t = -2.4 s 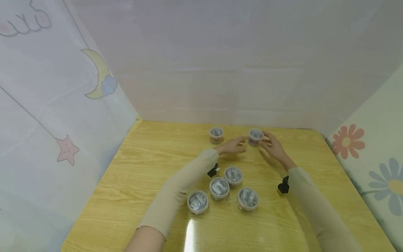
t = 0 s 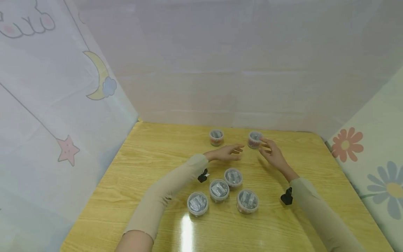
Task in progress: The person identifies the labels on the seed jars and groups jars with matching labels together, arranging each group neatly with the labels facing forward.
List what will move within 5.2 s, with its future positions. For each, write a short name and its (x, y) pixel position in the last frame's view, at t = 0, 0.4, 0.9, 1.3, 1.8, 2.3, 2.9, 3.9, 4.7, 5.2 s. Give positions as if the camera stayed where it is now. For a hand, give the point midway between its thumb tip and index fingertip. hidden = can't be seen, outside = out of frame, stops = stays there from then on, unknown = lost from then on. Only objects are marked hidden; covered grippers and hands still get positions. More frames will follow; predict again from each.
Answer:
left hand: (247, 152) (246, 153) (245, 154) (244, 156) (242, 156) (240, 158) (237, 162) (234, 166) (233, 169) (233, 171)
right hand: (265, 145) (263, 146) (261, 148) (259, 149) (256, 151) (255, 153) (252, 158) (247, 166) (246, 172) (244, 175)

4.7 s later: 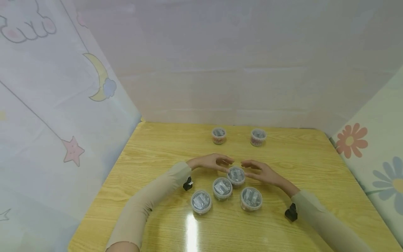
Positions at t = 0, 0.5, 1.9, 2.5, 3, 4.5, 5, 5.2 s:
clear seed jar with purple label: (236, 176) (236, 176) (236, 174) (235, 170) (234, 166) (235, 158) stops
left hand: (235, 167) (235, 169) (236, 171) (235, 166) (235, 164) (236, 154) stops
right hand: (248, 170) (247, 173) (244, 174) (244, 169) (243, 164) (243, 155) stops

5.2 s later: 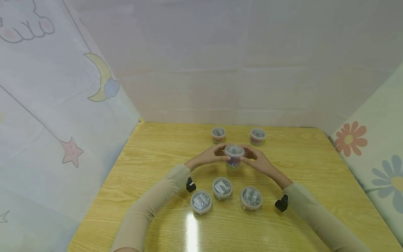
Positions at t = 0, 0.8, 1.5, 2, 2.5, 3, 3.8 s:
clear seed jar with purple label: (234, 155) (235, 152) (236, 153) (236, 154) (238, 153) (241, 151) (246, 148)
left hand: (236, 152) (235, 148) (237, 147) (237, 148) (240, 147) (242, 147) (249, 147)
right hand: (244, 152) (246, 149) (248, 149) (248, 150) (251, 149) (254, 148) (258, 147)

